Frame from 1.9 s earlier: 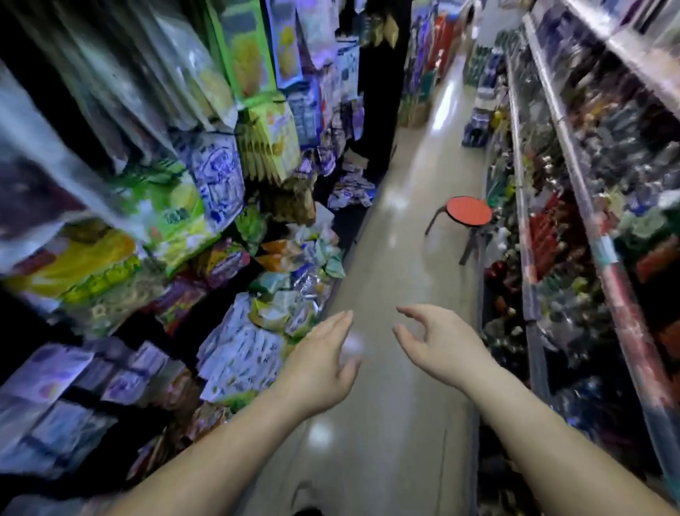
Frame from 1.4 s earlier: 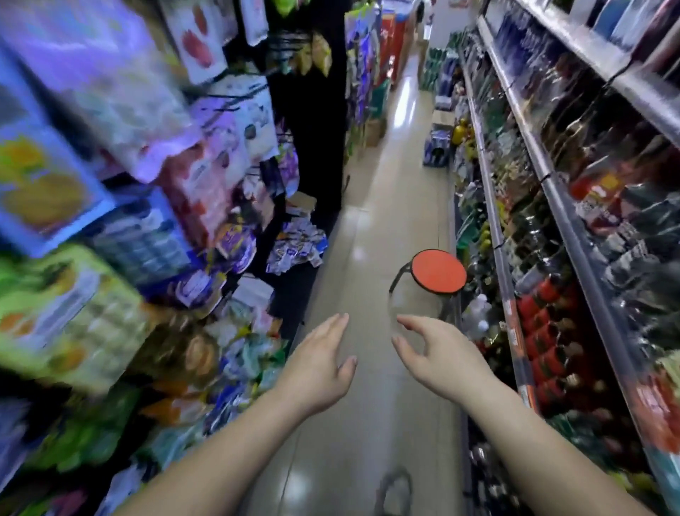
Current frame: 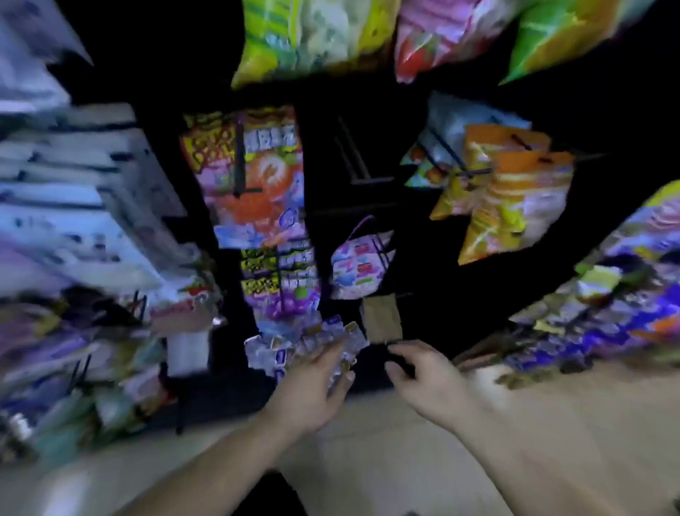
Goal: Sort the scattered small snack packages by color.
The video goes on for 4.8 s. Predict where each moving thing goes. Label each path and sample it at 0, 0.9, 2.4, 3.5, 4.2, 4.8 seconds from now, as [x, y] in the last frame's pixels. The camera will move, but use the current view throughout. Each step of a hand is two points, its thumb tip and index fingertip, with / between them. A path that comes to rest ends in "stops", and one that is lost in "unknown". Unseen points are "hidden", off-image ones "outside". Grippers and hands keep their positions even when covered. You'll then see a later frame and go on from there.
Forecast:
bunch of orange-and-white snack packets: hidden hidden [354, 337] [354, 337] [347, 341] [329, 356]
left hand: [353, 371]/[346, 340] [312, 409]/[299, 391] [289, 396]/[282, 380] [267, 386]/[268, 361] [306, 380]/[312, 361] [305, 378]/[308, 360]
right hand: [388, 365]/[386, 355] [324, 398]/[329, 400] [309, 381]/[316, 364] [283, 367]/[303, 353] [330, 359]/[336, 346] [329, 365]/[327, 355]

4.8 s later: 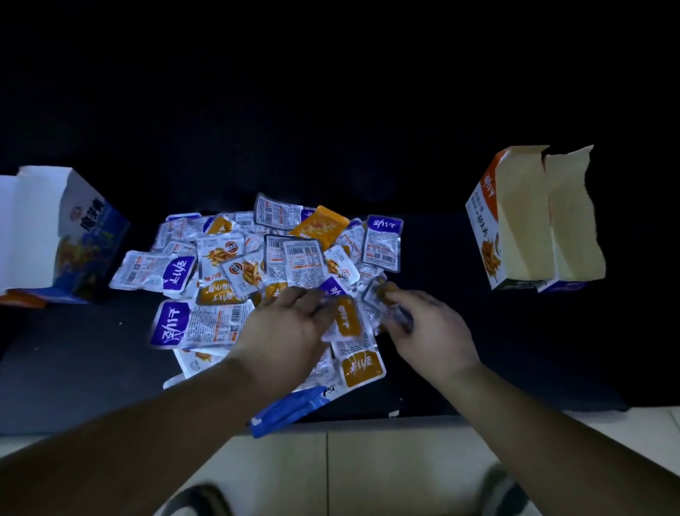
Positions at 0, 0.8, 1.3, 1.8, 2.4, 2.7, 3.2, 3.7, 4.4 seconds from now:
bunch of orange-and-white snack packets: [385, 301] [455, 335] [543, 338] stops
orange-and-white snack packet: [358, 353] [358, 353] [384, 341] [463, 324] [542, 369] stops
purple-and-white snack packet: [330, 290] [353, 300] [333, 280] [402, 299] [474, 295] stops
bunch of orange-and-silver snack packets: hidden hidden hidden hidden hidden [335, 285] [335, 285] [335, 289] [426, 268]
left hand: [315, 350]/[327, 302] [367, 311]/[350, 291] [326, 300]/[302, 269] [383, 299]/[382, 291] [356, 299]/[358, 298] [326, 328]/[330, 309] [333, 293]/[283, 238] [317, 297]/[297, 236] [414, 282]/[393, 259]
right hand: [385, 322]/[383, 294] [459, 331]/[461, 299] [389, 348]/[416, 291] [484, 307]/[510, 269] [453, 325]/[469, 280] [398, 318]/[417, 281] [329, 260]/[356, 234] [340, 283]/[372, 245] [437, 273]/[455, 227]

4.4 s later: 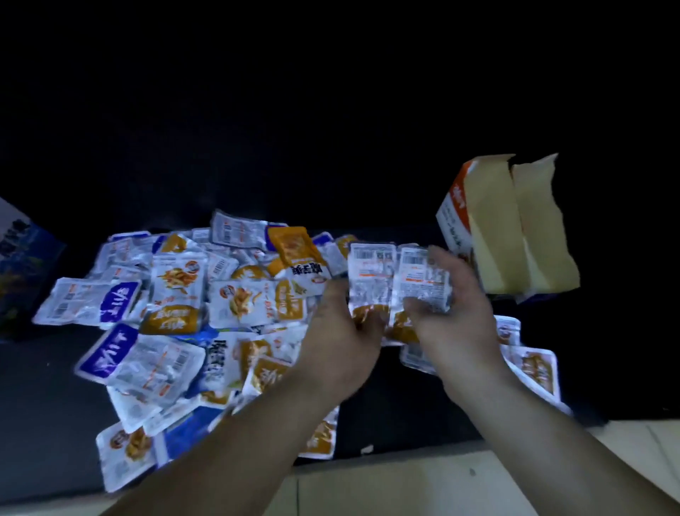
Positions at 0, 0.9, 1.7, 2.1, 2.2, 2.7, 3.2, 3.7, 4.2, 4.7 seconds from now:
bunch of orange-and-silver snack packets: [395, 289] [470, 355] [470, 355] hidden hidden hidden hidden hidden hidden hidden
bunch of orange-and-white snack packets: hidden [326, 366] [347, 336] [437, 324] [456, 333] [502, 355] [521, 351] [552, 366] stops
orange-and-silver snack packet: hidden [289, 382] [298, 340] [302, 308] [338, 320] [402, 326] [423, 317] [431, 331] [367, 275] [407, 288]
left hand: [383, 304]/[360, 279] [315, 404]/[271, 324] [282, 360]/[271, 345] [306, 320]/[311, 321] [339, 325]/[341, 320] [424, 346]/[418, 348] [461, 404]/[451, 341] [380, 420]/[386, 377] [241, 361]/[243, 340] [300, 343]/[301, 300]
right hand: [407, 293]/[424, 244] [328, 385]/[348, 322] [344, 341]/[351, 310] [449, 323]/[485, 279] [471, 331]/[518, 287] [532, 367]/[587, 323] [515, 381]/[540, 331] [423, 387]/[431, 339] [334, 314]/[359, 274] [351, 346]/[364, 300]

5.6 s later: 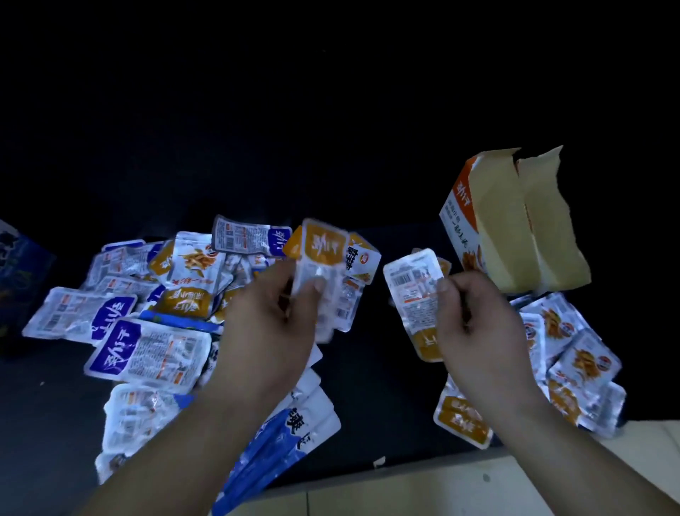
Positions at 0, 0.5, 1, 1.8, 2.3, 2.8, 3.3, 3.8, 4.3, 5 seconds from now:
orange-and-white snack packet: [319, 277] [417, 269] stops
orange-and-white snack packet: [419, 303] [416, 357] [413, 355] [413, 355] hidden hidden hidden hidden hidden hidden
purple-and-white snack packet: hidden hidden [348, 315] [442, 309] [449, 316] [401, 306] [426, 318] [459, 316] stops
orange-and-silver snack packet: hidden hidden [333, 282] [343, 294] [371, 294] hidden hidden hidden hidden hidden
purple and orange snack packets bunch: [149, 355] [149, 355] [149, 355] [149, 355] [149, 355] [149, 355] [149, 355] [149, 355] [149, 355] [179, 344]
blue-and-white snack packet: hidden [206, 357] [206, 357] [206, 357] [206, 357] [206, 357] [206, 357] [206, 357] [206, 357] [237, 351]
left hand: [308, 281]/[313, 280] [361, 339]/[345, 295] [335, 345]/[335, 341] [350, 344]/[336, 282] [324, 317]/[338, 301] [349, 305]/[363, 312] [354, 363]/[366, 338] [307, 382]/[322, 348] [163, 455]/[120, 381] [160, 360]/[123, 341]
right hand: [441, 288]/[438, 304] [431, 362]/[419, 323] [402, 349]/[397, 323] [418, 353]/[421, 296] [393, 342]/[409, 292] [421, 323]/[423, 295] [391, 376]/[382, 324] [340, 375]/[348, 337] [168, 435]/[176, 337] [206, 392]/[215, 312]

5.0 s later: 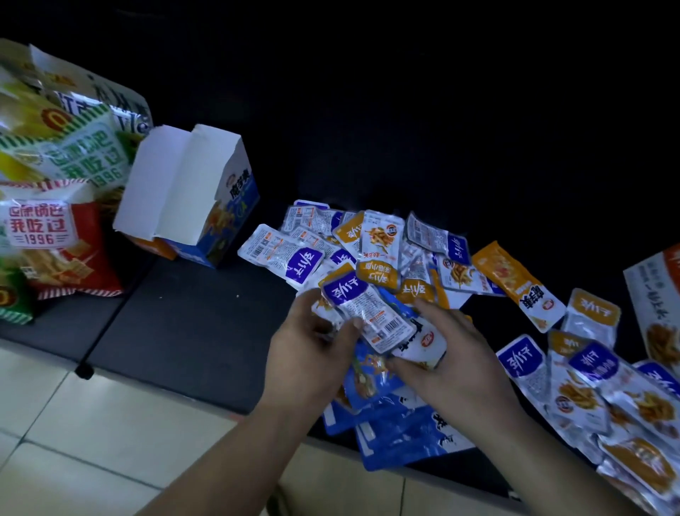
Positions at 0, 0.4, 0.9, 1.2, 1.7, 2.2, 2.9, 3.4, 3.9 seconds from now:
purple and orange snack packets bunch: [367, 309] [362, 301] [333, 307] [390, 335] [609, 397] [600, 428] stops
blue-and-white snack packet: [416, 335] [429, 311] [394, 290] [421, 299] [459, 312] stops
orange-and-silver snack packet: [327, 364] [327, 364] [327, 364] [327, 364] [327, 364] [327, 364] [329, 341] [277, 309] [352, 343]
blue-and-white snack packet: [372, 378] [372, 378] [372, 378] [372, 378] [393, 382] [408, 384] [391, 363] [404, 348] [452, 354]
left hand: [362, 318]/[339, 291] [345, 308]/[323, 280] [323, 322]/[338, 317] [376, 340]/[371, 346] [471, 408]/[474, 380] [393, 427]/[345, 348] [328, 347]/[312, 339] [265, 321]/[270, 321] [344, 355]/[347, 335]
right hand: [387, 360]/[409, 294] [419, 345]/[450, 284] [382, 320]/[387, 284] [371, 336]/[374, 304] [593, 391]/[658, 341] [416, 420]/[448, 350] [366, 374]/[394, 317] [380, 352]/[405, 309] [352, 347]/[367, 313]

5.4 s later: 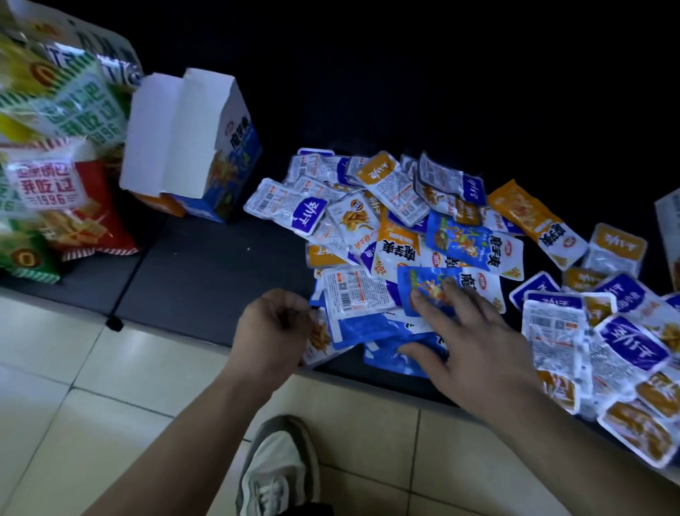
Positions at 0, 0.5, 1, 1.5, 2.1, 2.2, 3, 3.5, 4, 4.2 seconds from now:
blue-and-white snack packet: [474, 246] [474, 246] [474, 246] [474, 246] [474, 246] [474, 246] [474, 246] [474, 246] [474, 246] [530, 268]
blue-and-white snack packet: [446, 290] [444, 285] [421, 287] [421, 288] [460, 306] stops
orange-and-white snack packet: [319, 338] [314, 330] [335, 251] [368, 227] [409, 187] [410, 192] [470, 273] [627, 354] [651, 349] [661, 347]
pair of orange-and-white snack packets: hidden hidden [454, 200] [454, 200] [447, 199] [449, 205] [579, 273] outside outside outside
left hand: [303, 316]/[308, 315] [306, 321]/[300, 304] [326, 258]/[324, 251] [364, 246]/[356, 250] [401, 179]/[395, 182] [403, 186]/[398, 185] [467, 262]/[457, 268] [610, 359]/[614, 332] [526, 324]/[560, 316] [494, 273]/[504, 241]
right hand: [406, 341]/[421, 300] [417, 317]/[423, 299] [418, 268]/[414, 246] [410, 268]/[412, 239] [428, 219]/[456, 163] [431, 220]/[457, 170] [605, 231]/[605, 238] outside [611, 371]/[618, 309] [511, 326]/[520, 278]

